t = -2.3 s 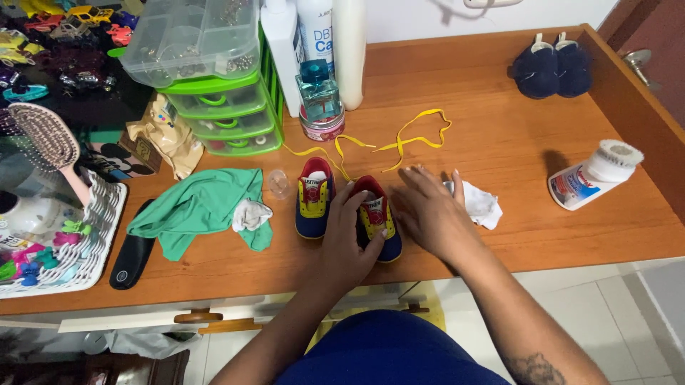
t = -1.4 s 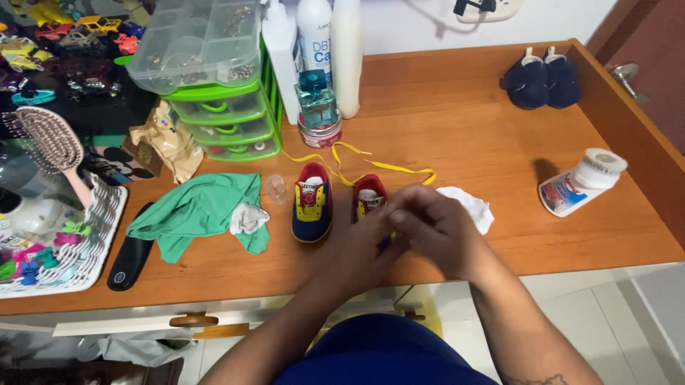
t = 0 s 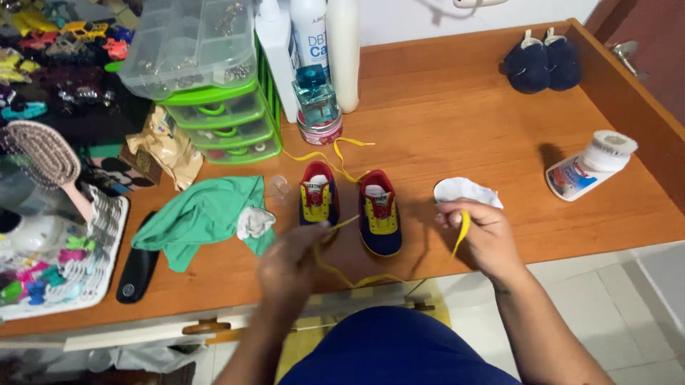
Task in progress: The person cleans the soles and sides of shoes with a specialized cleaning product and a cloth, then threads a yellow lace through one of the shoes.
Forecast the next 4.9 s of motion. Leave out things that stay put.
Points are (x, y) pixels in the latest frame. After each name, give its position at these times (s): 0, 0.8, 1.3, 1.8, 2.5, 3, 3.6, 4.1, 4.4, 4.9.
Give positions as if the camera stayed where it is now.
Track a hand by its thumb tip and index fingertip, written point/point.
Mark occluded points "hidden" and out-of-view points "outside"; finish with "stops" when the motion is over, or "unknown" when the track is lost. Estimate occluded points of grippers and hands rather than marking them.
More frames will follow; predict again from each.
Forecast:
navy, yellow and red toddler sneaker: (379, 214) (379, 214) (397, 210) (389, 216) (380, 215) (377, 216) (386, 215) stops
yellow shoelace: (369, 280) (389, 277) (426, 276) (401, 291) (395, 296) (395, 297) (405, 293) (406, 293) (407, 295) (399, 286)
left hand: (311, 242)/(320, 229) (346, 231)/(342, 220) (371, 232)/(386, 202) (375, 234)/(385, 218) (380, 230)/(383, 219) (382, 230)/(385, 221) (381, 226)/(385, 224) (378, 223)/(387, 226) (375, 227)/(385, 224) (376, 228)/(387, 214)
right hand: (452, 217)/(441, 214) (410, 218)/(413, 210) (405, 231)/(405, 222) (409, 229)/(408, 220) (408, 232)/(422, 218) (406, 235)/(407, 232) (400, 233)/(394, 211) (401, 235)/(393, 213) (402, 236)/(392, 211) (398, 230)/(388, 212)

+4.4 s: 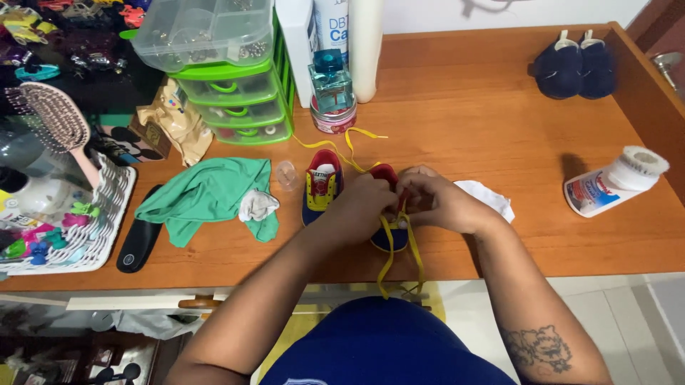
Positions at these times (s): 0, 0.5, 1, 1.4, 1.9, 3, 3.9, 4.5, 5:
yellow shoelace: (405, 284) (397, 275) (394, 286) (397, 286) (392, 285) (363, 284) (367, 284) (374, 288) (374, 284)
left hand: (379, 214)/(389, 213) (380, 215)/(393, 202) (368, 192)/(368, 186) (376, 201)/(383, 193) (373, 212)/(369, 202) (359, 223)/(366, 209) (358, 220)/(368, 207) (360, 220)/(365, 214) (369, 232)/(375, 222)
right hand: (405, 226)/(398, 200) (402, 219)/(393, 200) (406, 223)/(396, 203) (407, 224)/(390, 191) (389, 201)/(377, 184) (384, 212)/(386, 206) (386, 216)/(384, 209) (386, 216)/(386, 211) (392, 220)/(389, 213)

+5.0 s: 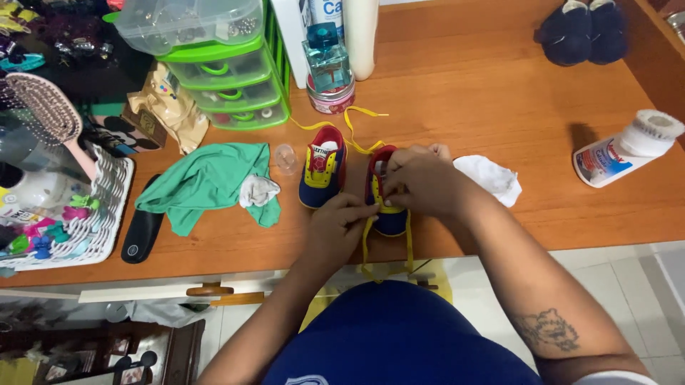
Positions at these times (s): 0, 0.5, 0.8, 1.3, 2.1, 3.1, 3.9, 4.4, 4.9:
yellow shoelace: (377, 269) (389, 256) (394, 251) (389, 253) (392, 257) (401, 213) (397, 186) (395, 175) (390, 176)
left hand: (370, 217)/(376, 208) (384, 216)/(378, 160) (396, 222)/(374, 169) (403, 231)/(376, 173) (402, 228)/(375, 171) (398, 229)/(376, 172) (405, 225)/(376, 166) (405, 211)/(382, 158) (406, 213)/(383, 160)
right hand: (393, 204)/(389, 198) (383, 197)/(385, 188) (386, 185)/(386, 178) (386, 204)/(383, 197) (394, 190)/(389, 183) (413, 145)/(406, 137) (394, 201)/(392, 161) (385, 174)/(393, 166) (396, 161)/(398, 152)

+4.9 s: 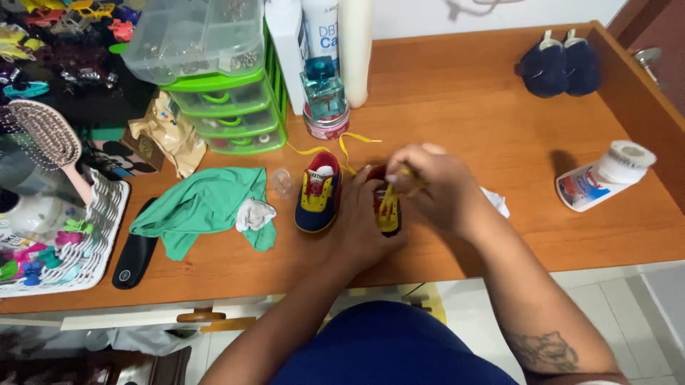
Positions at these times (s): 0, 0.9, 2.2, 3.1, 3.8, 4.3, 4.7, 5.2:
navy, yellow and red toddler sneaker: (385, 203) (386, 225) (378, 203) (380, 205) (380, 203) (380, 206) (382, 206) (386, 208)
yellow shoelace: (390, 195) (429, 209) (378, 211) (383, 213) (379, 217) (376, 226) (379, 223) (389, 217)
left hand: (403, 230)/(380, 178) (412, 208)/(402, 202) (295, 170)/(302, 151) (370, 217)/(370, 210) (367, 212)/(369, 196) (368, 207)/(378, 191) stops
right hand: (395, 180)/(396, 172) (481, 192)/(466, 192) (454, 174)/(443, 162) (401, 209)/(403, 204) (403, 212)/(406, 202) (411, 222)/(405, 212) (403, 215)/(400, 202) (397, 215)/(389, 206)

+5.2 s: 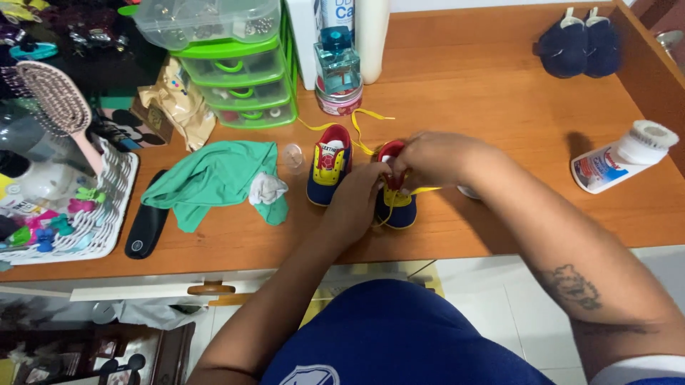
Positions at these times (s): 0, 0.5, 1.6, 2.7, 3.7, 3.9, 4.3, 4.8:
yellow shoelace: (400, 195) (405, 197) (396, 207) (395, 210) (393, 209) (397, 204) (398, 214) (402, 217)
left hand: (379, 181)/(388, 172) (379, 185)/(382, 176) (411, 225)/(387, 171) (377, 218)/(367, 196) (382, 209)/(383, 203) (379, 211)/(381, 210) (395, 210)/(389, 209) (399, 214)/(384, 211)

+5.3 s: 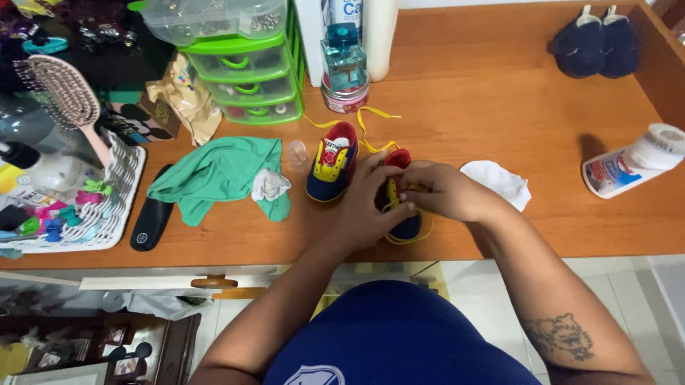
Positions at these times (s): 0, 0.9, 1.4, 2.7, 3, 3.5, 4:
yellow shoelace: (411, 222) (417, 171) (419, 164) (418, 167) (418, 165) (405, 176) (406, 183)
left hand: (414, 210)/(400, 170) (427, 236)/(402, 177) (423, 236)/(399, 177) (419, 237)/(401, 174) (420, 236)/(401, 171) (422, 236)/(401, 163) (420, 243)/(404, 170)
right hand: (406, 199)/(401, 195) (457, 115)/(449, 119) (498, 79)/(491, 81) (436, 129)/(436, 121) (436, 127)/(436, 121) (413, 178)/(411, 165) (404, 193)/(413, 179)

